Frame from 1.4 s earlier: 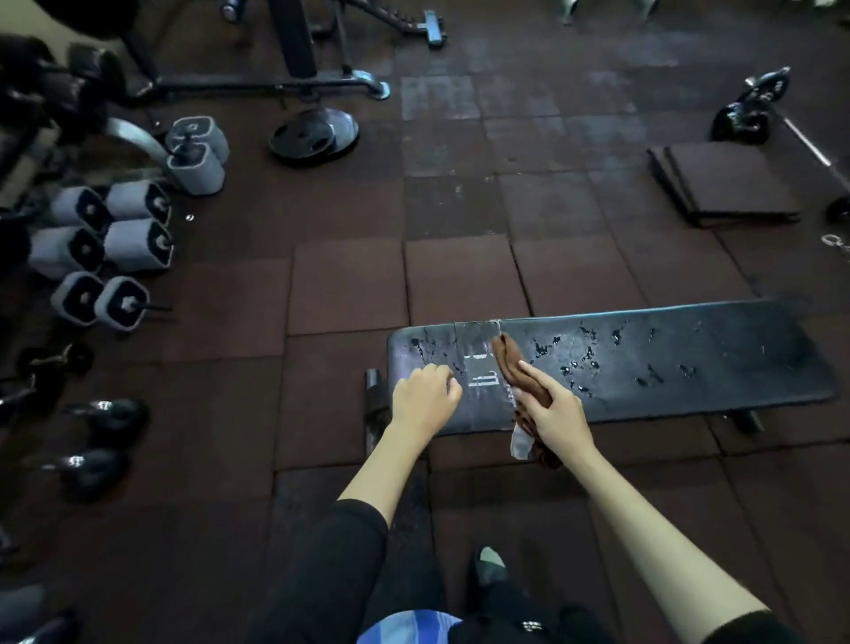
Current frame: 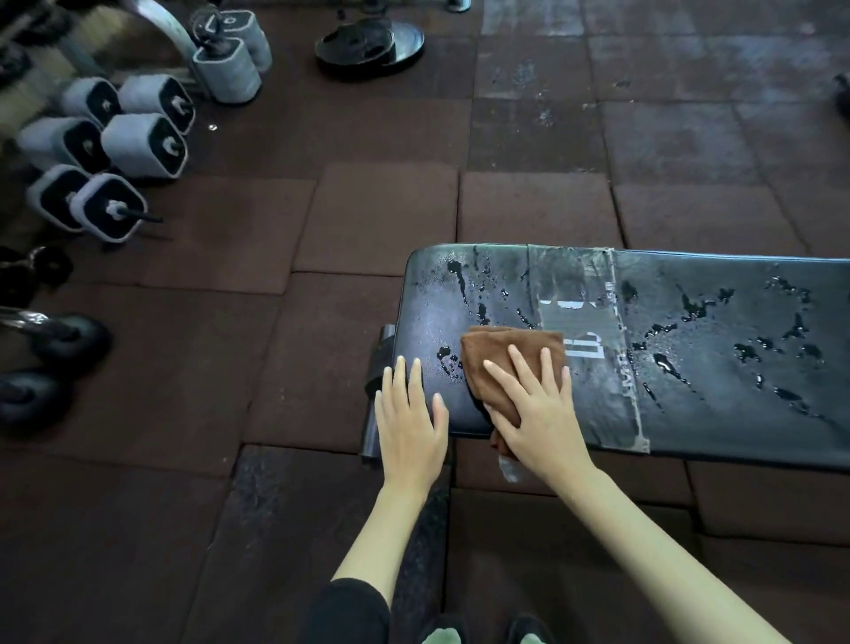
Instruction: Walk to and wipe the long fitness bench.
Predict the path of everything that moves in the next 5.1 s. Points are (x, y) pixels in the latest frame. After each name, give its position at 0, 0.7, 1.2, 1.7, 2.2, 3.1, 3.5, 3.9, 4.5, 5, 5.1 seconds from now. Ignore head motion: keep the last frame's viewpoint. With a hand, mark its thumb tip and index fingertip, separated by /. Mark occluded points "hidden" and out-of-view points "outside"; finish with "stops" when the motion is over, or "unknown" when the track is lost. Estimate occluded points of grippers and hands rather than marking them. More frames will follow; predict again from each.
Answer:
brown towel: (511, 376) (450, 358) (433, 318) (444, 265) (393, 317) (450, 371) (541, 320) (535, 250) (566, 326) (591, 262) (582, 285)
left hand: (435, 397)/(416, 366) (412, 391)/(389, 361) (402, 393)/(384, 365) (403, 379)/(388, 356) (390, 391)/(381, 370) (383, 398)/(381, 378) (476, 345)/(461, 315) (478, 345)/(466, 316) (500, 330)/(491, 306) (532, 317)/(526, 291) (523, 311)/(522, 286)
right hand: (490, 410)/(486, 367) (458, 396)/(431, 358) (433, 356)/(414, 320) (447, 295)/(429, 263) (390, 353)/(373, 331) (457, 417)/(433, 375) (525, 356)/(520, 311) (515, 275)/(516, 240) (566, 365)/(551, 325) (572, 292)/(571, 256) (563, 318)/(561, 278)

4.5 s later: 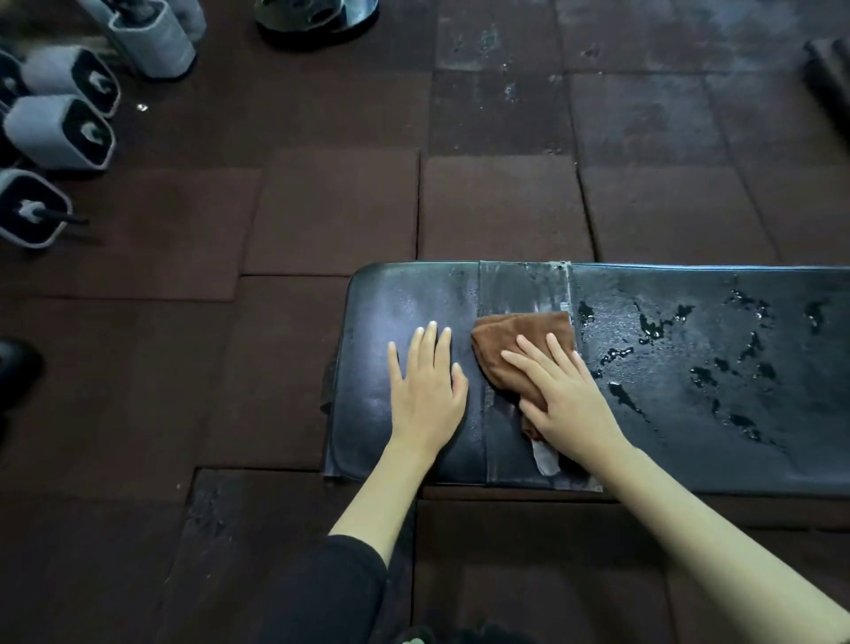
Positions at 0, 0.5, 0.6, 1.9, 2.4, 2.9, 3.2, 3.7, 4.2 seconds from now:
brown towel: (523, 359) (550, 284) (540, 311) (635, 400) (843, 397) (782, 384) (794, 414) outside (779, 396)
left hand: (452, 367)/(443, 336) (485, 352)/(481, 318) (475, 347)/(475, 314) (569, 419)/(551, 379) (689, 440)/(667, 396) (691, 428)/(664, 384) (686, 435)/(659, 390) (705, 432)/(675, 387) (727, 432)/(693, 386)
right hand: (523, 402)/(508, 356) (529, 317)/(529, 277) (520, 347)/(518, 303) (599, 433)/(593, 398) (805, 431)/(793, 395) (731, 418)/(727, 385) (789, 468)/(759, 427) (825, 405)/(834, 377) (784, 452)/(744, 417)

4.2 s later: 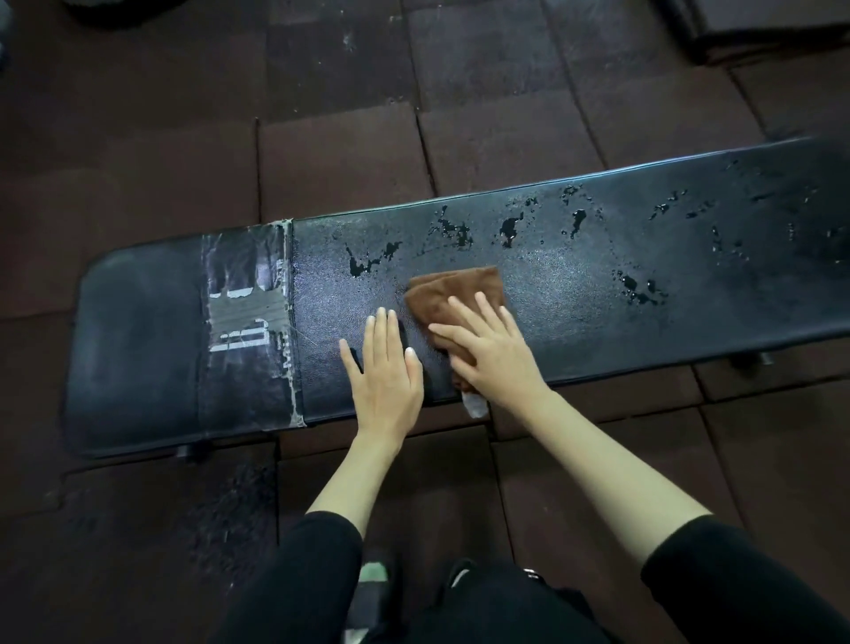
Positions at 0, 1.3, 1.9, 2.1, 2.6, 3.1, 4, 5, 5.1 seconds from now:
brown towel: (457, 311) (617, 292) (720, 271) (687, 280) (765, 269) (794, 260) (792, 263) outside outside
left hand: (406, 351)/(386, 315) (567, 340)/(551, 303) (604, 334)/(584, 297) (614, 331)/(596, 294) (716, 306)/(692, 269) (725, 310)/(703, 270) (749, 300)/(724, 263) (800, 282)/(776, 247) (800, 283)/(775, 248)
right hand: (455, 359)/(439, 334) (598, 332)/(590, 301) (671, 298)/(678, 271) (653, 320)/(649, 288) (757, 308)/(735, 277) (768, 312)/(756, 270) (794, 310)/(770, 293) outside outside

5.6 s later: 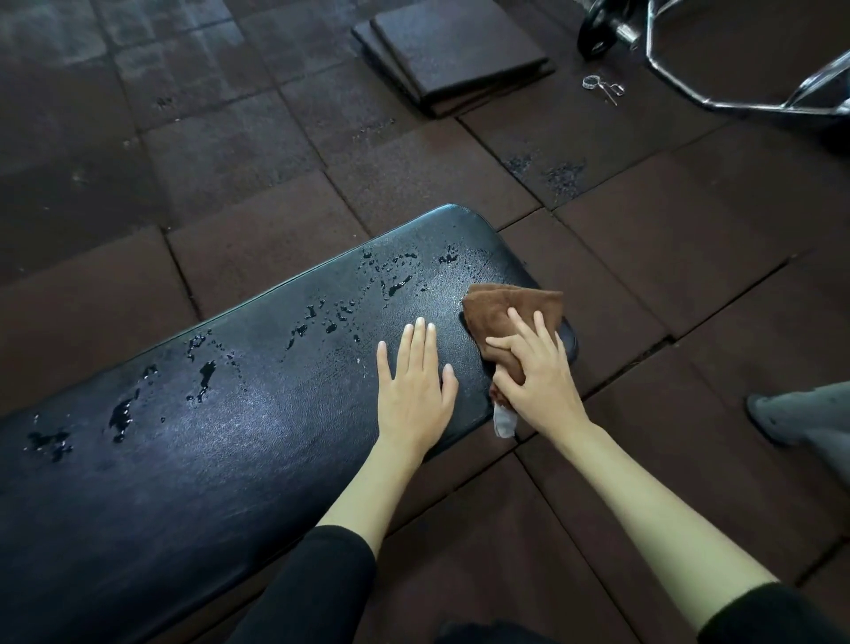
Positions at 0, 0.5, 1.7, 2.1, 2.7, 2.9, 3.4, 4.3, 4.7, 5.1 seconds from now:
brown towel: (508, 266) (504, 255) (416, 239) (458, 227) (359, 271) (371, 280) (395, 263) (350, 297) (337, 272) (219, 348)
left hand: (442, 367)/(423, 333) (432, 348)/(408, 315) (429, 350)/(397, 317) (426, 346)/(394, 316) (366, 392)/(335, 361) (363, 391)/(331, 361) (303, 422)/(267, 392) (281, 444)/(242, 419) (249, 466)/(215, 437) (228, 474)/(195, 445)

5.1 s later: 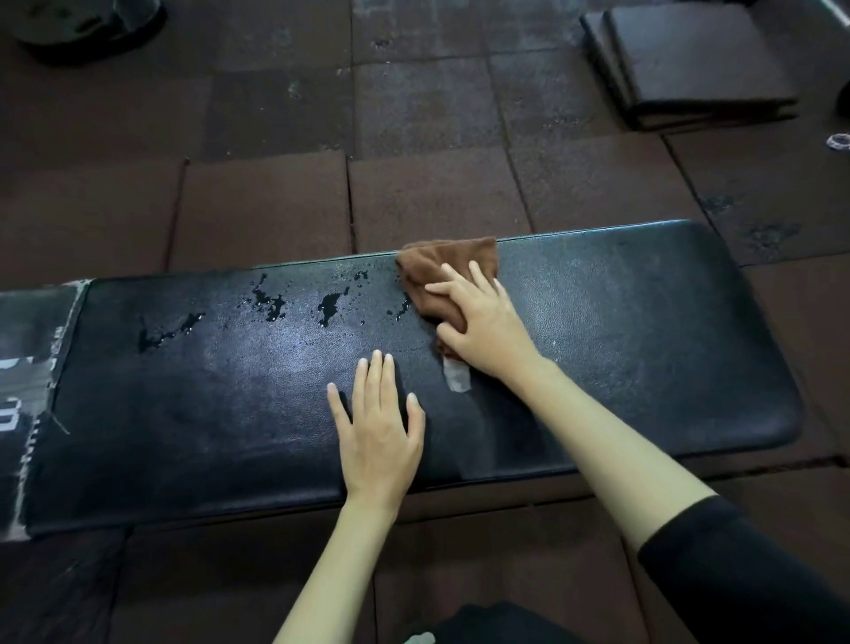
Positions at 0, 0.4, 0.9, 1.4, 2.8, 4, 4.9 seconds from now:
brown towel: (448, 279) (581, 276) (543, 289) (433, 284) (385, 277) (302, 298) (184, 283)
left hand: (406, 396)/(382, 358) (405, 396)/(381, 359) (378, 403)/(353, 366) (381, 407)/(358, 368) (246, 405)/(225, 374) (180, 425)/(157, 395) (101, 430)/(75, 406)
right hand: (448, 365)/(430, 324) (555, 314)/(559, 276) (500, 322)/(514, 285) (403, 328)/(405, 277) (364, 324)/(366, 285) (290, 350)/(290, 312) (153, 335)/(164, 293)

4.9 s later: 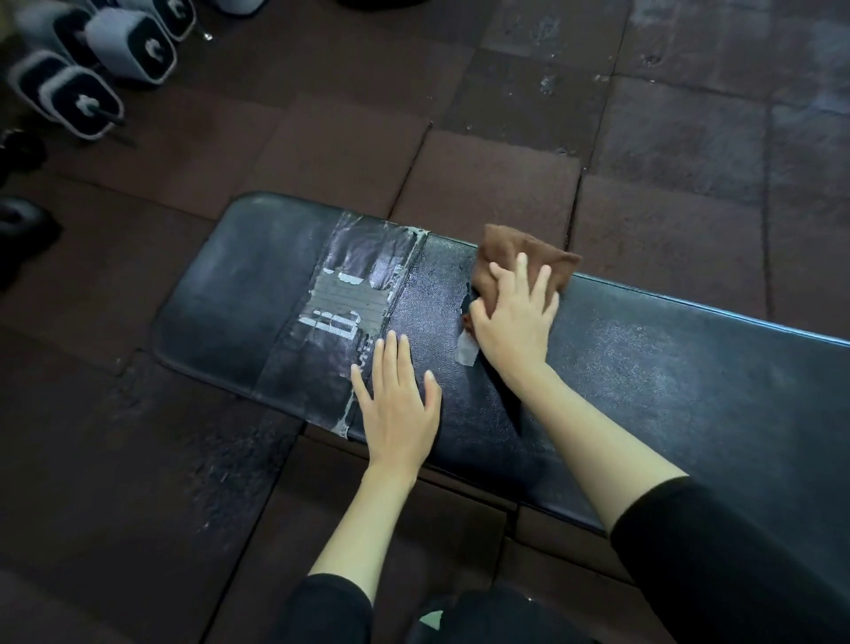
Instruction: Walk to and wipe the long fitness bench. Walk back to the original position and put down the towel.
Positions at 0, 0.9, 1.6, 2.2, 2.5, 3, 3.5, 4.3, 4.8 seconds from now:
brown towel: (521, 268) (521, 266) (418, 299) (496, 317) (611, 280) (573, 321) (600, 376) outside hidden
left hand: (424, 373)/(399, 340) (403, 362)/(381, 330) (396, 361)/(376, 328) (408, 358)/(383, 328) (462, 364)/(439, 328) (464, 363)/(441, 327) (502, 369)/(481, 331) (648, 288)/(620, 237) unknown
right hand: (476, 304)/(492, 269) (474, 299)/(495, 265) (416, 350)/(405, 312) (502, 371)/(485, 336) (581, 318)/(586, 285) (566, 367)/(557, 333) (598, 406)/(589, 364) (833, 392)/(842, 268) unknown

